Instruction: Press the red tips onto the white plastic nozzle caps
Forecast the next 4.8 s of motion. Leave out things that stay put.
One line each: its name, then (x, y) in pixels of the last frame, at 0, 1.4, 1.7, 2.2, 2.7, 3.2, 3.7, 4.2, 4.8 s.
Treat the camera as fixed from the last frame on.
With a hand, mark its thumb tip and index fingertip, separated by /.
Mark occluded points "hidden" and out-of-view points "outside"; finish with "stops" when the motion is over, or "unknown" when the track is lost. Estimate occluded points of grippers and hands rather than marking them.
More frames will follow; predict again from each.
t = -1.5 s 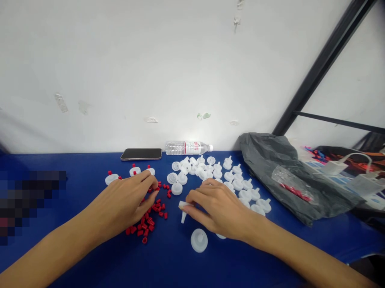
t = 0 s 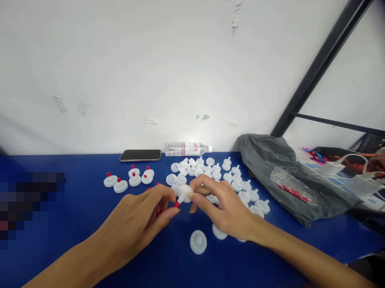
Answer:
white nozzle cap: (185, 194) (178, 203) (147, 182) (134, 190) stops
white nozzle cap: (176, 190) (176, 190) (176, 190) (176, 190) (180, 196) (183, 201) (187, 195) (189, 207) (189, 207)
small red tip: (177, 205) (177, 215) (147, 174) (130, 183) hidden hidden hidden (132, 186) (132, 186)
left hand: (173, 207)/(171, 203) (169, 213)/(181, 200) (148, 178)/(149, 178) (137, 183)/(136, 189) (143, 187)/(145, 189) (135, 197)/(141, 203) (147, 192)/(146, 198) (159, 206)/(178, 203) (181, 211)/(181, 216)
right hand: (188, 195)/(191, 200) (184, 203)/(181, 203) (182, 210)/(174, 194) (180, 223)/(169, 190) (186, 201)/(177, 186) (188, 200)/(184, 195) (191, 199)/(188, 198) (179, 226)/(183, 202) (180, 224)/(182, 202)

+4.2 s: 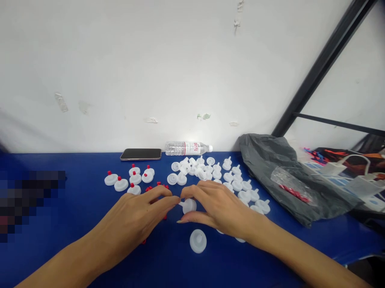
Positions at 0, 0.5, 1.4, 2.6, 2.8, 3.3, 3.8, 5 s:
white nozzle cap: (189, 206) (189, 206) (179, 226) (200, 195) stops
white nozzle cap: (182, 179) (182, 179) (182, 179) (182, 179) (182, 179) (188, 191) (190, 205) (194, 205)
left hand: (159, 205)/(178, 202) (181, 210)/(181, 215) (188, 244)/(196, 219) (145, 189)/(146, 189) (144, 190)/(146, 190) (147, 190)/(145, 196) (160, 193)/(158, 196) (180, 215)/(191, 212)
right hand: (179, 224)/(183, 201) (181, 222)/(182, 201) (181, 239)/(181, 232) (189, 196)/(183, 181) (184, 204)/(176, 178) (191, 192)/(185, 188) (187, 210)/(186, 199) (187, 207)/(188, 204)

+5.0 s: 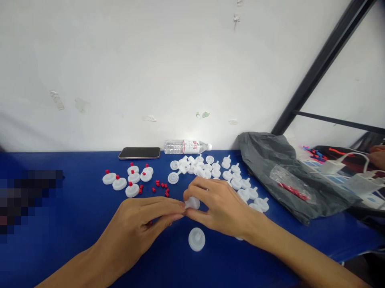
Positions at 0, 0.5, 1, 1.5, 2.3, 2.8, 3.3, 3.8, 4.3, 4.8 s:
white nozzle cap: (192, 203) (186, 198) (178, 223) (179, 209) (187, 193) (187, 193) (187, 193) (187, 193) hidden hidden
white nozzle cap: (173, 178) (173, 178) (173, 178) (173, 178) (173, 178) (173, 178) (174, 176) (178, 181) (175, 190) (174, 191)
small red tip: (183, 211) (178, 205) (178, 231) (180, 215) hidden hidden hidden hidden hidden hidden
left hand: (177, 213)/(188, 211) (176, 206)/(178, 208) (188, 243)/(192, 213) (173, 202)/(178, 194) (152, 191)/(156, 195) (144, 191)/(151, 195) (143, 191)/(146, 197) (141, 185)/(143, 190) (148, 190)/(149, 193) (166, 186)/(161, 191)
right hand: (185, 206)/(186, 202) (183, 209)/(172, 194) (181, 214)/(174, 218) (179, 213)/(178, 211) (184, 199)/(179, 193) (177, 180)/(172, 174) (180, 173)/(170, 173) (187, 179)/(176, 182) (184, 188)/(173, 192) (183, 189)/(173, 194)

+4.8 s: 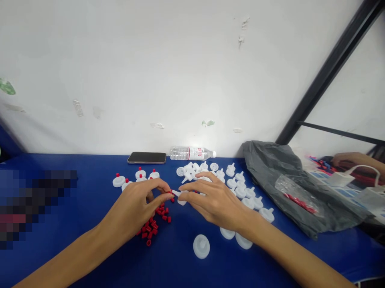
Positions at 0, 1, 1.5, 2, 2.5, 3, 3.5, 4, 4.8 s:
white nozzle cap: (182, 197) (183, 198) (182, 201) (180, 210) (173, 193) (176, 199) (185, 186) (189, 188) (189, 188)
white nozzle cap: (202, 246) (202, 246) (202, 246) (202, 246) (202, 246) (202, 246) (202, 246) (202, 246) (182, 228)
small red tip: (170, 192) (171, 192) (173, 194) hidden hidden hidden (186, 179) (190, 182) (190, 182)
left hand: (174, 191)/(169, 196) (176, 192)/(172, 195) (176, 192)/(174, 198) (178, 206)/(188, 201) (177, 194)/(179, 188) (183, 205)/(185, 199) (165, 195)/(165, 199) (161, 201)/(160, 206) (176, 192)/(176, 196)
right hand: (190, 195)/(181, 199) (192, 194)/(181, 199) (189, 199)/(180, 202) (190, 213)/(181, 217) (192, 204)/(176, 205) (185, 213)/(171, 210) (184, 203)/(177, 183) (196, 247)/(188, 228) (181, 226)/(180, 225)

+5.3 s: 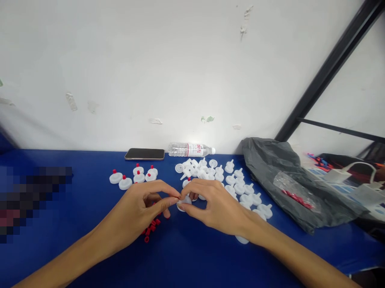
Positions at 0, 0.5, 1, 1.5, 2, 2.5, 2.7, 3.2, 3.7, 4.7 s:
white nozzle cap: (183, 203) (179, 205) (172, 213) (185, 212) stops
white nozzle cap: hidden hidden hidden hidden (214, 197) (195, 188) (189, 192) (190, 193) (190, 196) (183, 204)
small red tip: (179, 198) (177, 213) (182, 209) (186, 206) (189, 205) stops
small red tip: hidden hidden hidden hidden hidden hidden hidden (179, 197) (180, 199) (187, 205)
left hand: (179, 197)/(180, 201) (184, 215)/(186, 185) (184, 226)/(190, 214) (168, 205)/(169, 209) (169, 208)/(170, 211) (174, 194)/(181, 194) (177, 196)/(184, 196) (177, 197)/(182, 197) (180, 201)/(181, 203) (177, 200)/(180, 198)
right hand: (179, 206)/(180, 204) (180, 210)/(177, 211) (179, 219)/(170, 216) (181, 213)/(181, 204) (205, 195)/(211, 193) (198, 189)/(195, 188) (192, 195)/(188, 194) (183, 204)/(186, 189) (183, 207)/(186, 195) (185, 205)/(182, 201)

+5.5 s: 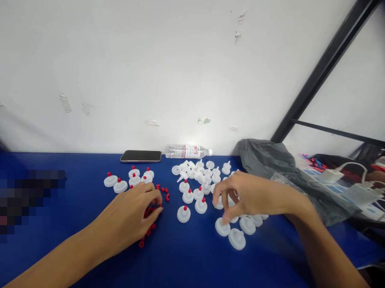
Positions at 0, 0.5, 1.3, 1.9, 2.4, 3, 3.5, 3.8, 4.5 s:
white nozzle cap: (223, 226) (202, 198) (187, 209) (176, 222) (184, 213) (203, 229) stops
white nozzle cap: (218, 202) (218, 202) (218, 202) (218, 202) (218, 202) (218, 202) (215, 198) (207, 186) (188, 209)
small red tip: hidden hidden (178, 208) (176, 236) (185, 221) (205, 221) (205, 221) (205, 221) hidden
left hand: (160, 205)/(158, 209) (166, 196)/(170, 193) (177, 209)/(180, 212) (180, 251)/(192, 211) (174, 205)/(179, 194) (155, 205)/(153, 213) (157, 206)/(156, 212) (166, 201)/(168, 201) (180, 209)/(179, 208)
right hand: (218, 222)/(217, 211) (203, 197)/(207, 200) (175, 229)/(183, 204) (176, 233)/(177, 228) (178, 230)/(181, 223) (205, 197)/(207, 197) (215, 198)/(217, 199) (203, 191)/(204, 190) (177, 229)/(182, 209)

